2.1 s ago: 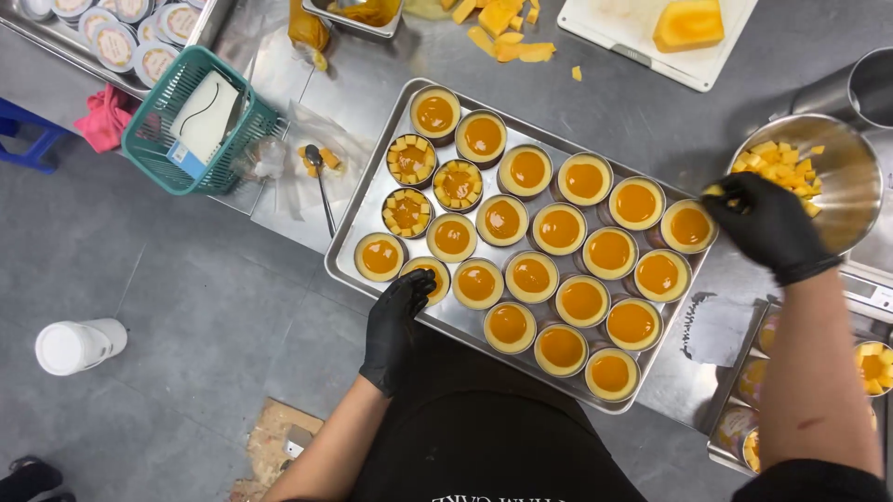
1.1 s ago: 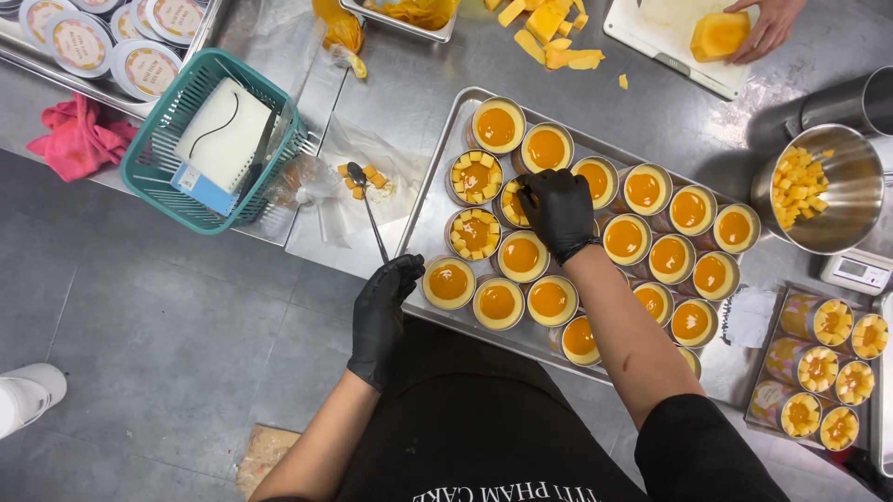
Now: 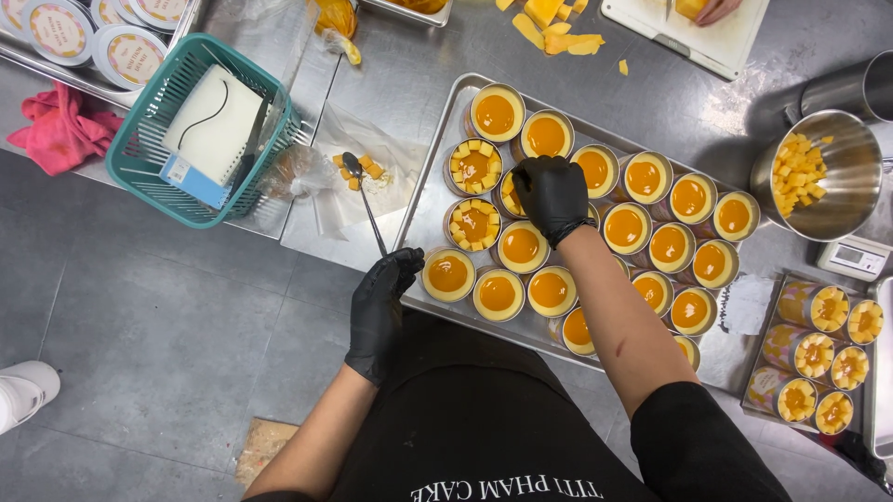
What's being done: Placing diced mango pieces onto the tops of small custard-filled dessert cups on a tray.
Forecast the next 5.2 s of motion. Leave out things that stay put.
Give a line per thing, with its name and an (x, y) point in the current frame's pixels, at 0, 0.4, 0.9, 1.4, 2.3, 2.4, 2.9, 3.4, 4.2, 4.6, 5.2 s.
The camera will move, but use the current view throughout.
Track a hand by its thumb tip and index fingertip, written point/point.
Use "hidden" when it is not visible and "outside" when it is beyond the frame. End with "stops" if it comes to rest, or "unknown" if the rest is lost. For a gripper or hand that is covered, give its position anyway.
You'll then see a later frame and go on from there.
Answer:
handful of diced mango: hidden hidden hidden hidden (747, 194) (755, 195) (720, 255) (563, 285) (463, 273) (443, 267) (459, 258)
right hand: (516, 178)/(521, 172) (530, 170)/(537, 169) (642, 179)/(641, 159) (760, 194)/(780, 175) (744, 183)/(743, 171) (749, 194)/(756, 175) (731, 240)/(721, 225) (577, 291)/(574, 268) (482, 310)/(484, 276) (454, 305)/(453, 275) (471, 295)/(464, 258)

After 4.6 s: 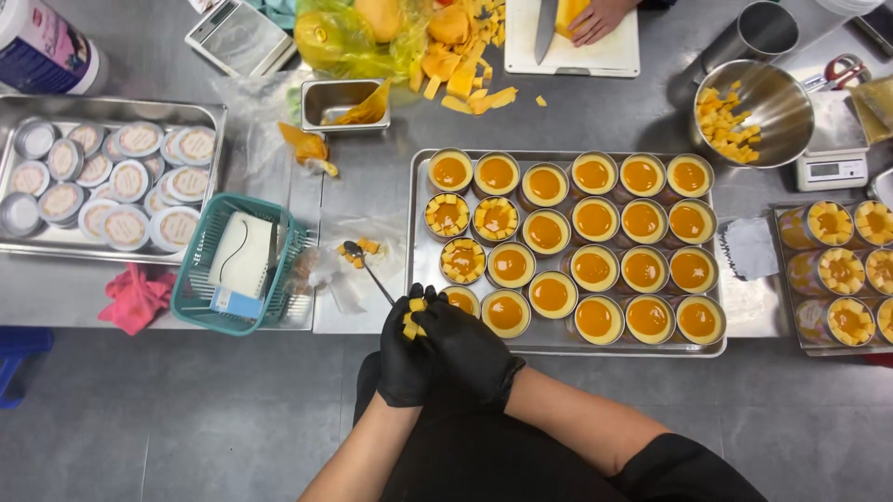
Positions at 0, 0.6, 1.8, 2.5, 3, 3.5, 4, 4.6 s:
handful of diced mango: (414, 319) (423, 307) (426, 292) (428, 318) (390, 335) (390, 336) (396, 335) (397, 335)
mango cube: hidden hidden (453, 319) (460, 296) (454, 317) stops
left hand: (405, 299)/(420, 289) (418, 290)/(437, 281) (412, 272)/(423, 267) (413, 302)/(424, 294) (373, 321)/(380, 314) (373, 324)/(380, 314) (379, 322)/(387, 312) (379, 321)/(390, 311)
right hand: (423, 343)/(415, 318) (435, 331)/(419, 301) (433, 309)/(421, 279) (470, 300)/(456, 281) (458, 324)/(458, 306) (457, 323)/(462, 309) (462, 321)/(465, 312) (459, 324)/(458, 315)

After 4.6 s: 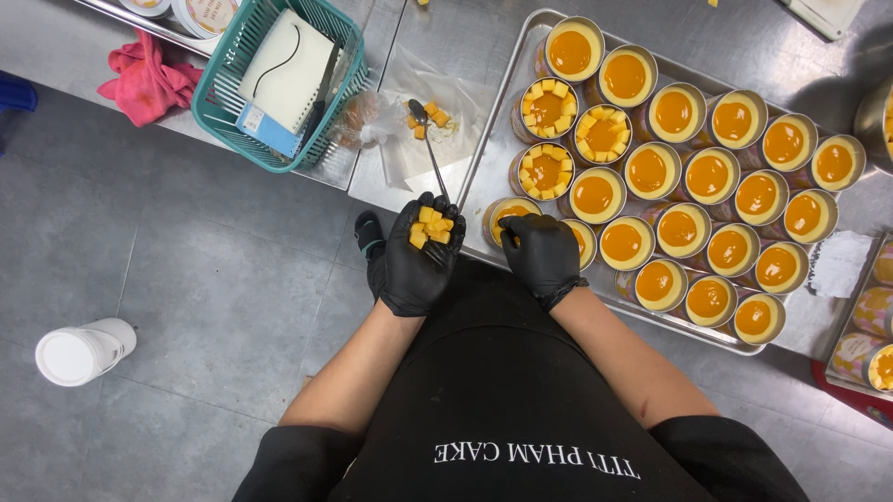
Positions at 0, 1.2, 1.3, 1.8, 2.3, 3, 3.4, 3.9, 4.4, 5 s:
handful of diced mango: (431, 227) (441, 228) (449, 230) (479, 243) (484, 243) (486, 237) (460, 237) (451, 238) stops
left hand: (415, 206)/(430, 198) (425, 207)/(440, 198) (432, 208)/(448, 197) (469, 214)/(500, 207) (475, 218)/(498, 220) (475, 210)/(499, 205) (454, 209)/(476, 203) (440, 213)/(461, 203) stops
right hand: (502, 236)/(504, 226) (512, 234)/(508, 225) (519, 226)/(515, 213) (495, 266)/(480, 217) (498, 242)/(496, 215) (515, 228)/(505, 207) (518, 225)/(513, 206) (509, 233)/(508, 213) (508, 225)/(507, 213) (503, 219)/(512, 216)

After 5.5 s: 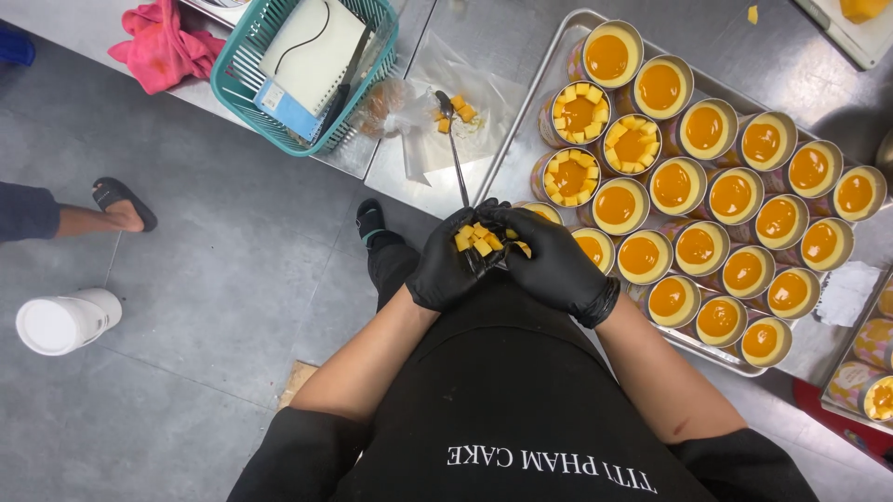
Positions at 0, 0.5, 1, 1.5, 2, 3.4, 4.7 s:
handful of diced mango: (477, 240) (484, 226) (481, 225) (460, 222) stops
left hand: (467, 210)/(492, 205) (475, 201)/(502, 193) (466, 200)/(498, 187) (443, 201)/(463, 190) (442, 204)/(463, 191) stops
right hand: (506, 249)/(494, 213) (505, 248)/(499, 214) (490, 254)/(496, 225) (530, 226)/(542, 219) (520, 219)/(535, 228) (528, 234)/(523, 216) (522, 231)/(531, 229)

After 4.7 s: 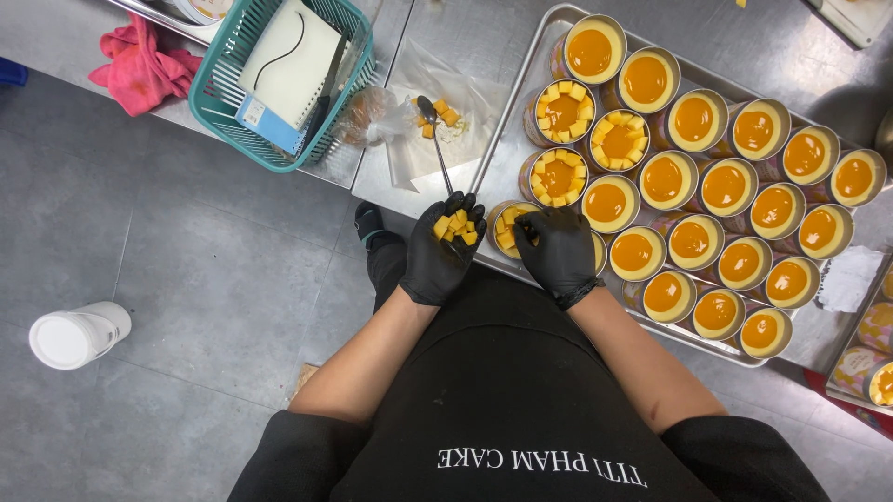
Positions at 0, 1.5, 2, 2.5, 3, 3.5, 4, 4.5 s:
handful of diced mango: (455, 227) (466, 232) (467, 231) (465, 242) (463, 257) (483, 254) (478, 247) (473, 246)
left hand: (440, 206)/(458, 195) (454, 211)/(472, 204) (453, 211)/(478, 196) (459, 213)/(497, 207) (461, 220)/(503, 221) (475, 224)/(497, 224) (466, 221)/(492, 218) (462, 222)/(481, 217)
right hand: (516, 228)/(525, 225) (513, 220)/(524, 219) (488, 241)/(487, 217) (470, 260)/(463, 224) (474, 272)/(456, 244) (488, 266)/(478, 236) (535, 220)/(535, 193) (532, 215)/(532, 189)

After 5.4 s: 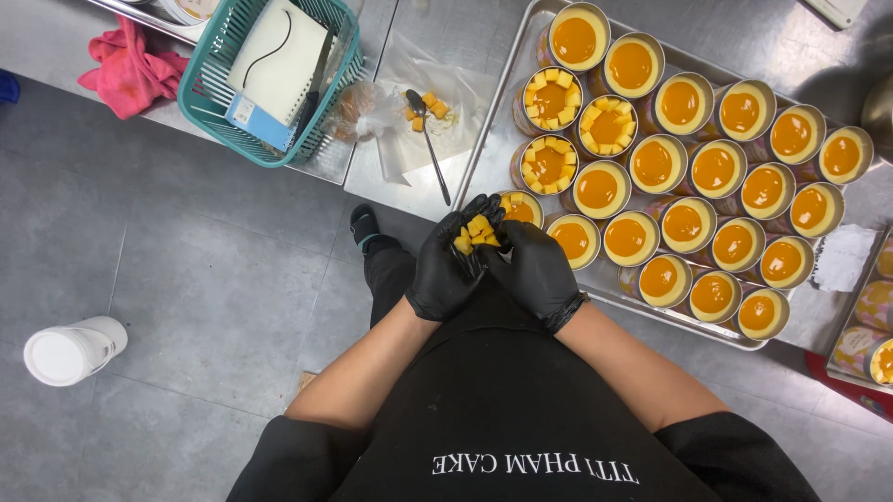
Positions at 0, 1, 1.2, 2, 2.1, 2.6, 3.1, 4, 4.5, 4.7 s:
handful of diced mango: (476, 234) (468, 233) (472, 233) (482, 240) (482, 242) (486, 248) (482, 250) stops
left hand: (457, 214)/(489, 196) (450, 214)/(473, 200) (455, 211)/(482, 198) (466, 216)/(494, 214) (467, 217)/(494, 215) (478, 224)/(497, 228) (483, 227)/(497, 231) (477, 230)/(504, 225) stops
right hand: (484, 250)/(498, 228) (530, 208)/(536, 194) (531, 205)/(534, 194) (488, 251)/(483, 220) (487, 252)/(482, 220) (493, 263)/(488, 227) (498, 259)/(494, 233) (534, 226)/(531, 199) stops

